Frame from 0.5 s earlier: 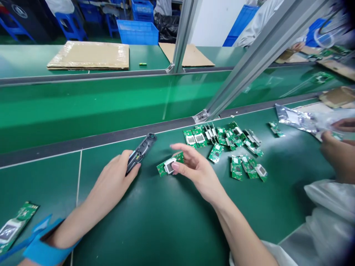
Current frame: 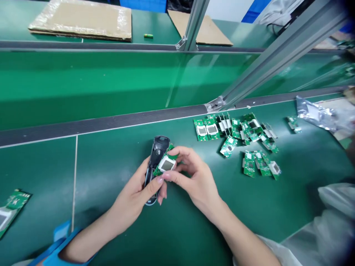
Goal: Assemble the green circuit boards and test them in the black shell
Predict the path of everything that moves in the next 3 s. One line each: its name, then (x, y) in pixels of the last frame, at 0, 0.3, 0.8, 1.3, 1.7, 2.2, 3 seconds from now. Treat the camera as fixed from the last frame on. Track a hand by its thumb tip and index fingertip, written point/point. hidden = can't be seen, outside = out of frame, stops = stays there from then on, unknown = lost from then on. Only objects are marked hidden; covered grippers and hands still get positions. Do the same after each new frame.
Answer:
black plastic shell: (155, 168) (157, 171) (157, 176) stops
right hand: (163, 171)/(169, 158) (166, 170)/(168, 156) (165, 168)/(165, 157) (164, 167)/(165, 154) (164, 169)/(164, 154) stops

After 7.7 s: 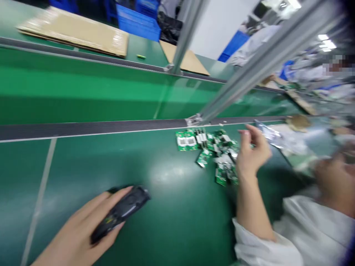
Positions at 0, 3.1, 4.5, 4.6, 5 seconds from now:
black electric screwdriver: hidden (232, 72) (165, 119) stops
green circuit board: hidden (115, 203) (134, 172) stops
right hand: (243, 132)/(241, 126) (226, 65)/(210, 57) unknown

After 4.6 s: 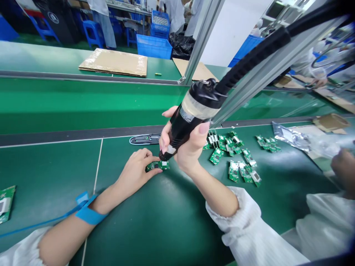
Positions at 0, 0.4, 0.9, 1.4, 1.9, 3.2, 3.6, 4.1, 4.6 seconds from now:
black electric screwdriver: (187, 120) (188, 120) (179, 117) (179, 120) (180, 121) (194, 131) (189, 134) (193, 132) (230, 122)
left hand: (160, 169)/(160, 161) (160, 170)/(160, 161) (160, 169)/(160, 162) (160, 169)/(159, 162) (160, 169)/(158, 162) (162, 160)/(160, 165) stops
right hand: (205, 123)/(167, 116) (204, 123)/(166, 118) (192, 123)/(159, 128) (191, 126)/(158, 132) (196, 126)/(157, 132) (217, 140)/(168, 130) (210, 151)/(166, 139) (214, 148)/(166, 138) unknown

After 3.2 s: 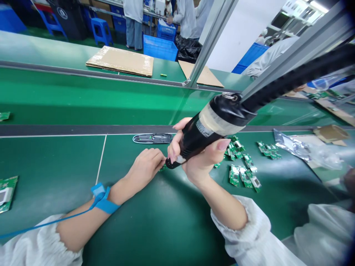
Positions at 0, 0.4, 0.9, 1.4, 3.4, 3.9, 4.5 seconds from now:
black electric screwdriver: (204, 132) (200, 134) (204, 132) (245, 124) hidden (251, 132) (217, 128)
green circuit board: hidden hidden hidden hidden (173, 227) (177, 194) (167, 167)
left hand: (165, 159)/(162, 164) (163, 159)/(162, 165) (165, 160)/(163, 166) (164, 158)/(164, 163) (165, 195)/(166, 201) (172, 205)/(183, 202) (163, 171)/(166, 165)
right hand: (228, 141)/(177, 130) (222, 151)/(175, 138) (227, 149)/(175, 137) unknown

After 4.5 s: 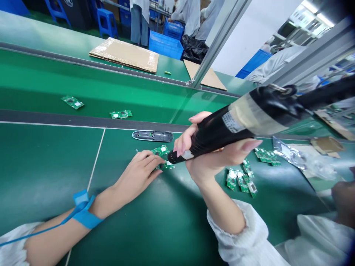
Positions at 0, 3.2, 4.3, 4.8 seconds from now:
black electric screwdriver: (227, 127) (211, 127) (209, 130) (208, 132)
green circuit board: (165, 166) (157, 160) (159, 163) (158, 167)
left hand: (161, 170)/(164, 164) (132, 159)/(132, 149) (166, 168)/(162, 172) (169, 166)/(165, 170)
right hand: (279, 132)/(195, 125) (239, 127)/(179, 126) unknown

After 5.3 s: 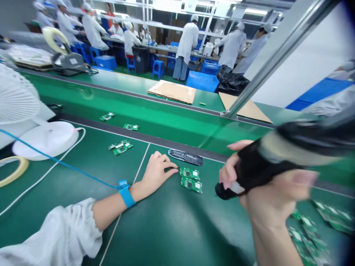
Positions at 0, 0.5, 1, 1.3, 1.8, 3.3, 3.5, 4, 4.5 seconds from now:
black electric screwdriver: (266, 159) (156, 213) (66, 157) (73, 151) (88, 143) stops
green circuit board: (191, 185) (191, 185) (191, 185) (191, 183) (190, 180) (173, 194) (173, 194) (177, 189) (177, 187)
green circuit board: (108, 117) (108, 117) (108, 117) (108, 117) (153, 123) hidden hidden hidden hidden
left hand: (178, 167)/(176, 169) (123, 263)/(147, 225) (60, 163)/(64, 162) (85, 145)/(85, 134) (153, 126)/(154, 119) (179, 184)/(174, 211) (180, 186)/(174, 207) (175, 183)/(174, 200) (177, 177)/(176, 199)
right hand: (309, 172)/(234, 151) (139, 223)/(123, 205) (161, 177)/(153, 175) (178, 178)/(172, 174) (200, 181)/(195, 176) (173, 204)/(179, 181) (177, 193)/(183, 196) (182, 189)/(185, 201) (183, 189)/(186, 200)

